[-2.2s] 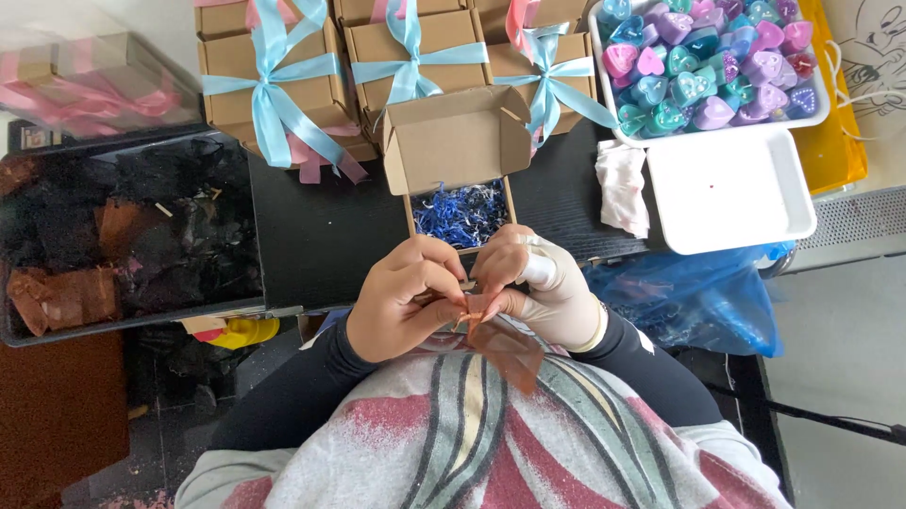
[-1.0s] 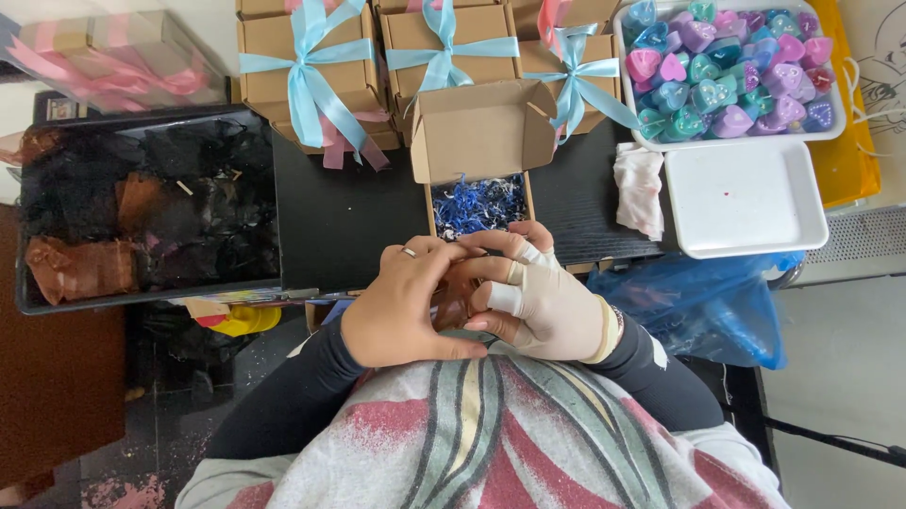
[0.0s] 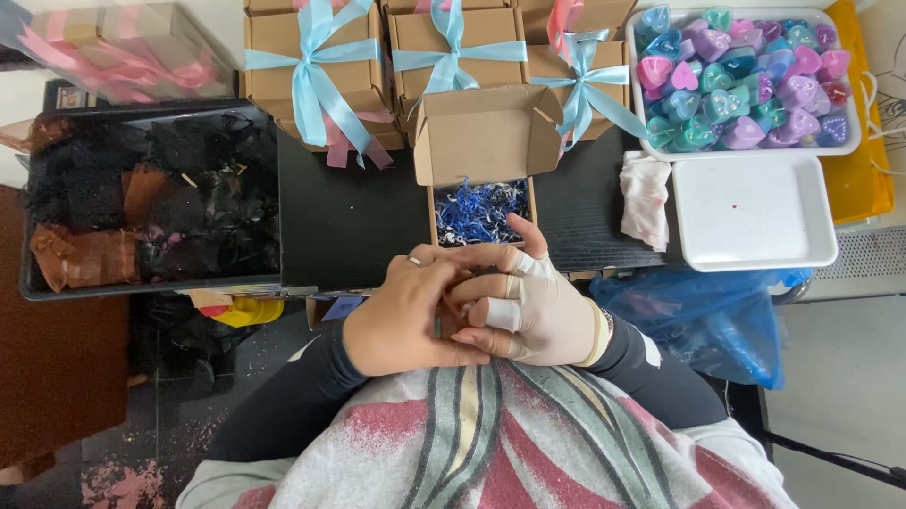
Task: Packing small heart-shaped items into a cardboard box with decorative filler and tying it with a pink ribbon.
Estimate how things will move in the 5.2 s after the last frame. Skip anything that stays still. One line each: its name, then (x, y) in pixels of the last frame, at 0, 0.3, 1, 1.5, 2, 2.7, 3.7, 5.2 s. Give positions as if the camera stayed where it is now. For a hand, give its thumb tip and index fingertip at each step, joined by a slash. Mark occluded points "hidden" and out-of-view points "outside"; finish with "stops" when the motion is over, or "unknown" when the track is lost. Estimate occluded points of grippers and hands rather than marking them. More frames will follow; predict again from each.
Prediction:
brown organza drawstring pouch: (452, 311) (450, 312) (414, 265) (413, 266) (417, 268) (383, 261) (414, 252) (414, 248)
pink heart-shaped item: hidden hidden hidden hidden (738, 45) (523, 228) (450, 260) (413, 247)
open cardboard box with blue shredded filler: (481, 182) (481, 182) (481, 182) (481, 182) (481, 182) (492, 190) (562, 169) (562, 169)
left hand: (484, 359)/(482, 263) (474, 347)/(473, 294) (426, 280)/(415, 240) (436, 281)/(418, 242) (428, 286)/(415, 247) (378, 290)/(376, 227) (424, 276)/(415, 226) (426, 269)/(415, 222)
right hand: (462, 334)/(470, 323) (479, 345)/(497, 316) (639, 87)/(720, 45) (639, 87)/(698, 58) (705, 71)/(756, 38) (509, 252)/(525, 217) (432, 281)/(445, 237) (405, 278)/(405, 234)

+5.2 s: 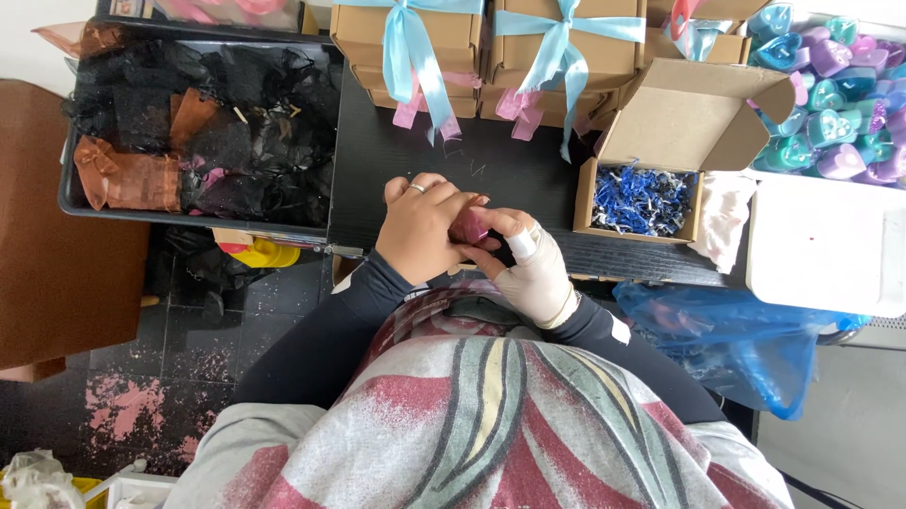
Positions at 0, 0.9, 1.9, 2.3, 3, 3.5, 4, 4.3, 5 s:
brown organza drawstring pouch: (469, 226) (468, 228) (467, 218) (457, 217) (451, 205) (467, 153) stops
brown organza drawstring pouch: hidden hidden hidden hidden (378, 219) (456, 236) (514, 282) (530, 288) (533, 311)
pink heart-shaped item: (471, 225) (466, 234) (461, 225) (451, 218) (450, 207) (467, 155) stops
left hand: (482, 250)/(481, 200) (484, 225)/(471, 191) (459, 172)/(456, 151) (442, 161)/(430, 156) (339, 178)/(360, 143) (449, 240)/(443, 196) (520, 281)/(518, 236) (538, 285)/(534, 242) (524, 321)/(528, 226)
right hand: (463, 256)/(477, 211) (500, 212)/(490, 188) (503, 225)/(510, 190) (514, 243)/(518, 228) (448, 234)/(471, 185) (453, 270)/(476, 230) (536, 281)/(542, 266) (552, 291)/(574, 284) (561, 325)/(577, 320)

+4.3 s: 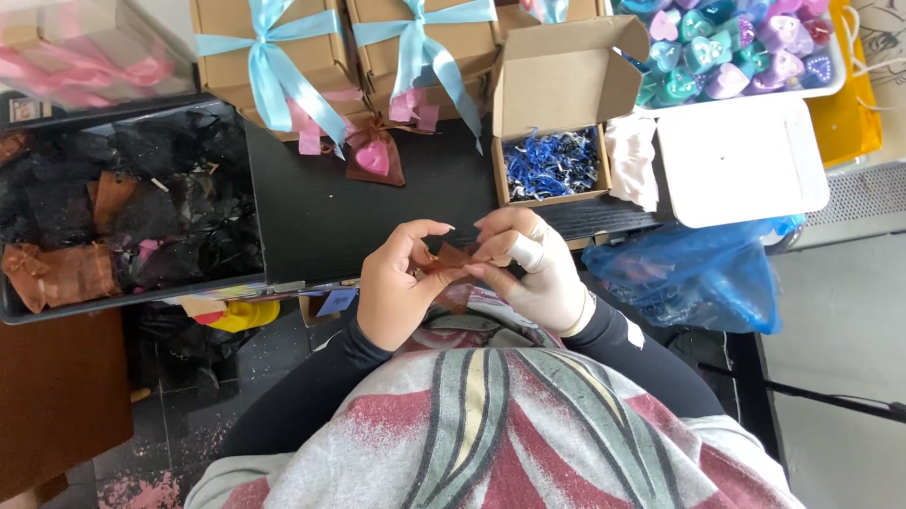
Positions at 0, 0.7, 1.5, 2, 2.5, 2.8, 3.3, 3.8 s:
brown organza drawstring pouch: (452, 276) (457, 297) (467, 286) (472, 299) (440, 262) (417, 236) stops
left hand: (463, 271)/(446, 230) (448, 309)/(436, 217) (469, 331)/(503, 248) (485, 338)/(512, 260) (467, 299)/(479, 223) (423, 240)/(419, 190) stops
right hand: (470, 273)/(485, 261) (487, 304)/(499, 294) (503, 316)/(514, 305) (510, 327)/(518, 318) (571, 282)/(568, 255) (677, 100)/(708, 79) (637, 46)/(648, 1) (660, 22)/outside

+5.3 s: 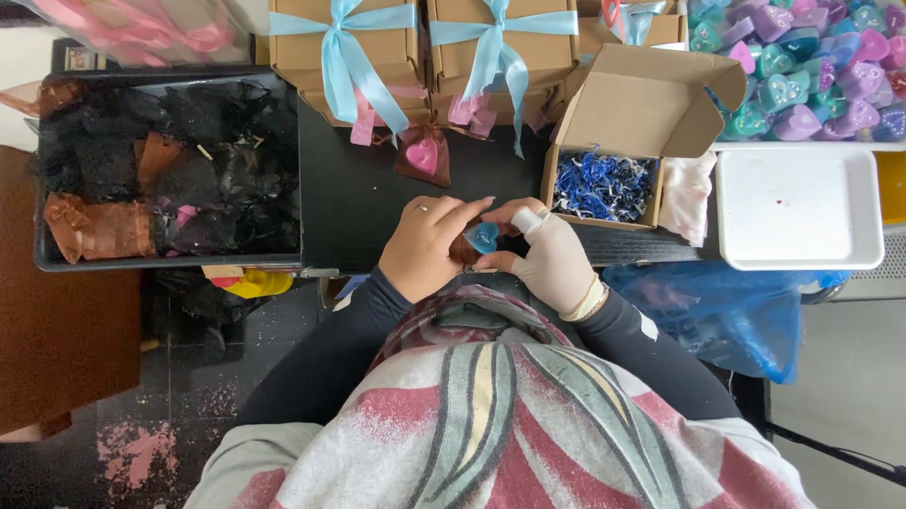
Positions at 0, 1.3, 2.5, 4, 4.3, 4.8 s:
brown organza drawstring pouch: (466, 247) (450, 231) (432, 243) (571, 210) (547, 225) (569, 225)
blue heart-shaped item: (481, 238) (445, 244) (428, 247) (569, 210) (545, 228) (566, 229)
open cardboard box with blue shredded filler: (614, 153) (614, 153) (614, 153) (597, 188) (587, 204) (602, 198)
left hand: (469, 255)/(489, 200) (452, 213)/(450, 196) (400, 186)/(407, 170) (531, 251)/(532, 246) (521, 267)/(519, 267) (547, 261)/(543, 260)
right hand: (478, 272)/(489, 221) (467, 224)/(453, 189) (485, 265)/(471, 220) (597, 191)/(601, 197) (569, 211)/(581, 216) (587, 212)/(607, 216)

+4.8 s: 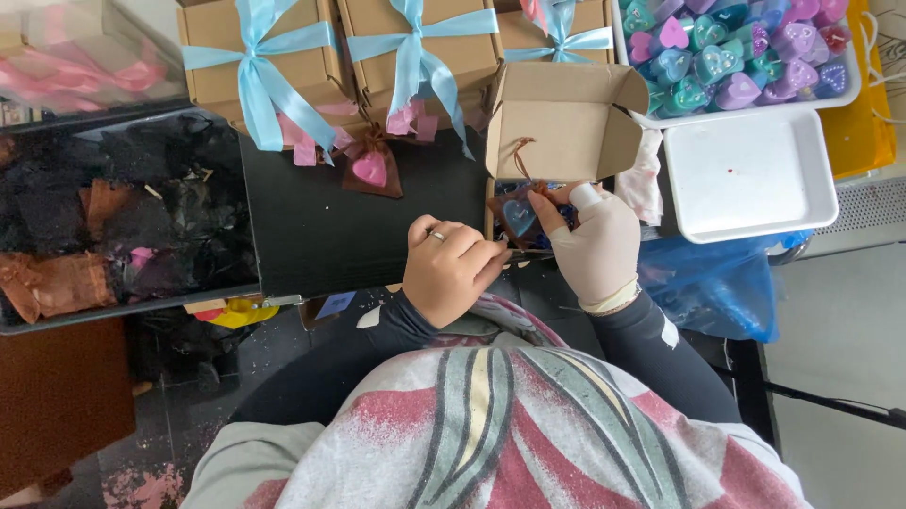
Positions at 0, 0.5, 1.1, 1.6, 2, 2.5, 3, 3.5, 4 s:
brown organza drawstring pouch: (371, 167) (371, 167) (371, 167) (371, 167) (371, 167) (371, 167) (376, 156) (400, 201) (542, 233)
pink heart-shaped item: (369, 168) (369, 168) (369, 168) (369, 168) (369, 168) (369, 168) (373, 158) (393, 208) (539, 235)
left hand: (504, 251)/(499, 250) (527, 227)/(518, 190) (528, 230)/(518, 213) (528, 224)/(523, 205) (528, 228)/(508, 190) (532, 228)/(498, 206) (388, 172)/(358, 136) (409, 215)/(390, 180) (547, 265)/(554, 194)
right hand: (536, 196)/(557, 198) (539, 204)/(560, 190) (575, 212)/(580, 195) (532, 189)/(530, 176) (541, 205)/(529, 185) (546, 204)/(548, 192) (516, 253)/(531, 221) (550, 228)/(561, 221) (562, 239)/(573, 226)

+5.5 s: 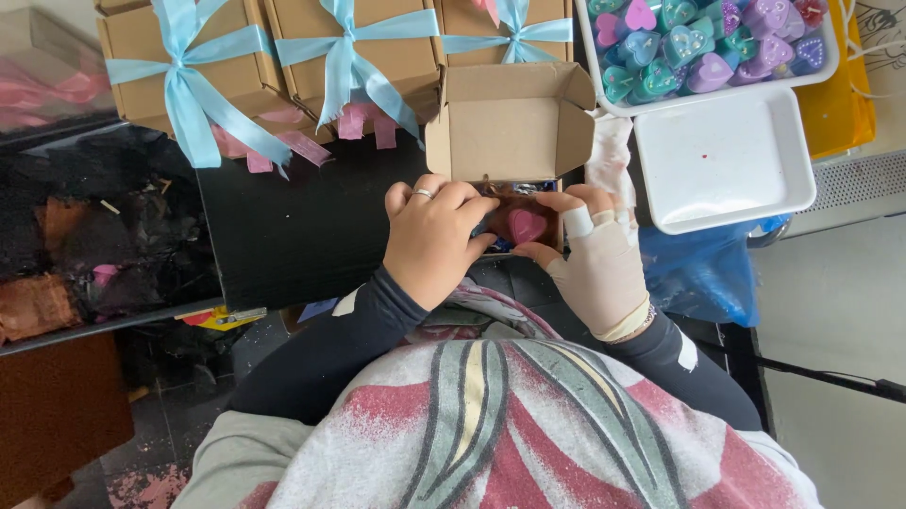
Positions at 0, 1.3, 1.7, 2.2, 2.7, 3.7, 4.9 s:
brown organza drawstring pouch: (521, 223) (524, 221) (529, 225) (523, 227) (528, 221) (525, 227) (581, 242)
pink heart-shaped item: (525, 225) (526, 222) (526, 231) (521, 230) (528, 223) (525, 230) (582, 249)
open cardboard box with blue shredded filler: (507, 180) (507, 180) (507, 180) (507, 180) (507, 180) (507, 180) (560, 224)
left hand: (489, 239)/(493, 205) (505, 231)/(509, 197) (510, 230)/(524, 207) (508, 226)/(510, 219) (519, 237)/(510, 200) (516, 239)/(506, 201) (537, 294)/(485, 189)
right hand: (523, 251)/(548, 192) (522, 244)/(536, 198) (557, 227)/(570, 211) (529, 205)/(543, 200) (509, 252)/(533, 186) (550, 220)/(552, 201) (573, 301)/(620, 181)

